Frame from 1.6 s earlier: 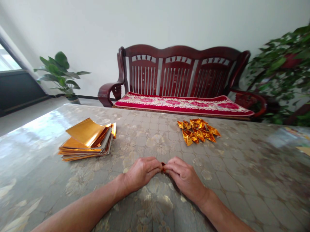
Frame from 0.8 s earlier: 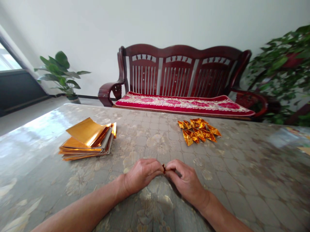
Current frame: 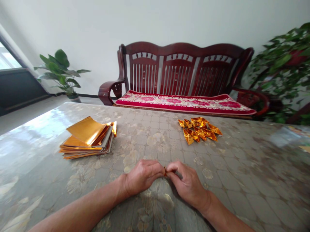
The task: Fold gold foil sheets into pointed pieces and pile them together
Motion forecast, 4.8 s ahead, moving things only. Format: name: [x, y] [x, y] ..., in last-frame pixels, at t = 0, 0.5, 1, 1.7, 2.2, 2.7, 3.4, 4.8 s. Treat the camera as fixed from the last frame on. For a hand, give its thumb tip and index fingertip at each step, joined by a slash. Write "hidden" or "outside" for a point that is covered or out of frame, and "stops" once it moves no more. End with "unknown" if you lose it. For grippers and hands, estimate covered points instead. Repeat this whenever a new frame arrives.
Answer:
folded pointed gold foil piece: [165, 171] [163, 162] [161, 162] [163, 161] [162, 158] [162, 162] [163, 164] [163, 160]
left hand: [163, 173]/[163, 178] [160, 164]/[161, 169] [156, 162]/[160, 166] [155, 161]/[161, 164] [155, 157]/[159, 160] [155, 161]/[159, 163] [159, 162]/[162, 168] [153, 159]/[155, 162]
right hand: [170, 171]/[168, 174] [170, 165]/[167, 163] [169, 166]/[163, 165] [170, 163]/[164, 165] [175, 166]/[161, 158] [170, 166]/[160, 161] [172, 165]/[159, 165] [170, 163]/[168, 166]

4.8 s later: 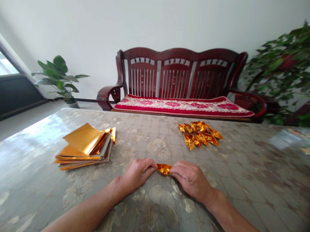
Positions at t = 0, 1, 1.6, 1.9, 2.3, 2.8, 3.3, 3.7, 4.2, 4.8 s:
right hand: [172, 171]/[170, 175] [176, 167]/[168, 162] [175, 171]/[170, 163] [175, 174]/[169, 170] [174, 174]/[168, 173] [172, 172]/[166, 172] [170, 173]/[164, 171] [172, 171]/[166, 170] [174, 170]/[167, 165] [175, 171]/[171, 173]

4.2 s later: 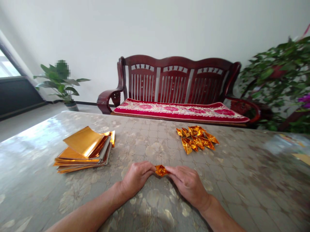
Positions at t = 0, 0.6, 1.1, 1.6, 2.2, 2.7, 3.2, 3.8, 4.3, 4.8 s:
folded pointed gold foil piece: [161, 170] [161, 171] [163, 170] [170, 160] [199, 147] [232, 142] [229, 148] [227, 147] [225, 148] [223, 146]
left hand: [155, 170]/[157, 174] [154, 169]/[156, 174] [155, 171]/[158, 175] [149, 167]/[156, 156] [152, 168]/[158, 165] [154, 171]/[159, 172] [155, 173]/[159, 176] stops
right hand: [171, 173]/[165, 168] [172, 174]/[168, 176] [174, 173]/[170, 175] [184, 165]/[177, 165] [205, 155]/[200, 152] [241, 154]/[235, 150] [238, 157]/[232, 153] [235, 157]/[229, 153] [233, 156]/[229, 152] [231, 156]/[226, 151]

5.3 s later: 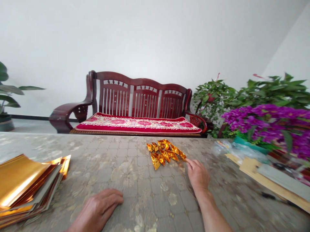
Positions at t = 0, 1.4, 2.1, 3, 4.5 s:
gold foil sheet with gray back: [15, 177] [15, 177] [15, 177] [10, 182] [127, 187]
left hand: [118, 202]/[123, 206] [118, 203]/[123, 206] [108, 193]/[115, 191] [40, 168]/[38, 164] [132, 208]/[133, 209]
right hand: [189, 163]/[186, 159] [192, 164]/[189, 158] [157, 182]/[147, 179] [154, 183]/[146, 181] [141, 204]/[135, 201]

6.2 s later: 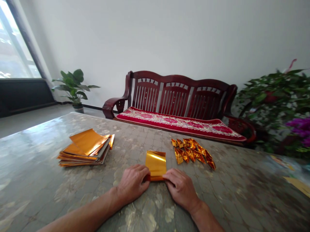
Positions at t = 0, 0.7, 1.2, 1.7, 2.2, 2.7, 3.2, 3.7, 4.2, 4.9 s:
left hand: [146, 180]/[150, 178] [146, 180]/[146, 181] [146, 179]/[146, 182] [144, 178]/[145, 181] [144, 177]/[145, 182] [146, 177]/[145, 181] [148, 173]/[145, 177] [147, 172]/[145, 177] stops
right hand: [167, 179]/[162, 179] [165, 179]/[162, 181] [165, 179]/[162, 180] [165, 179]/[162, 180] [165, 179]/[162, 180] [166, 181]/[163, 181] [166, 175]/[167, 181] [166, 176]/[167, 180] [167, 175]/[172, 181] [168, 176]/[172, 182]

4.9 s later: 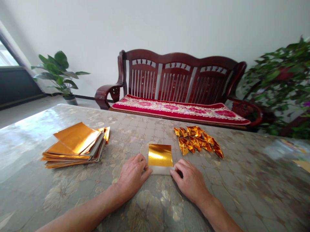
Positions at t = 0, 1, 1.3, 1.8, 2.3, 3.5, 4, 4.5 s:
gold foil sheet with gray back: [160, 159] [160, 159] [160, 159] [160, 159] [160, 159] [156, 175] [161, 174] [158, 169]
left hand: [150, 168]/[145, 174] [149, 169]/[145, 174] [149, 169]/[145, 174] [149, 169]/[145, 173] [147, 171]/[149, 175] [147, 173]/[151, 171] [149, 174]/[158, 177] [150, 180]/[154, 162]
right hand: [173, 169]/[177, 175] [175, 171]/[177, 175] [174, 171]/[177, 175] [174, 171]/[177, 176] [173, 173]/[172, 176] [172, 177]/[169, 168] [177, 180]/[166, 179] [170, 180]/[165, 177]

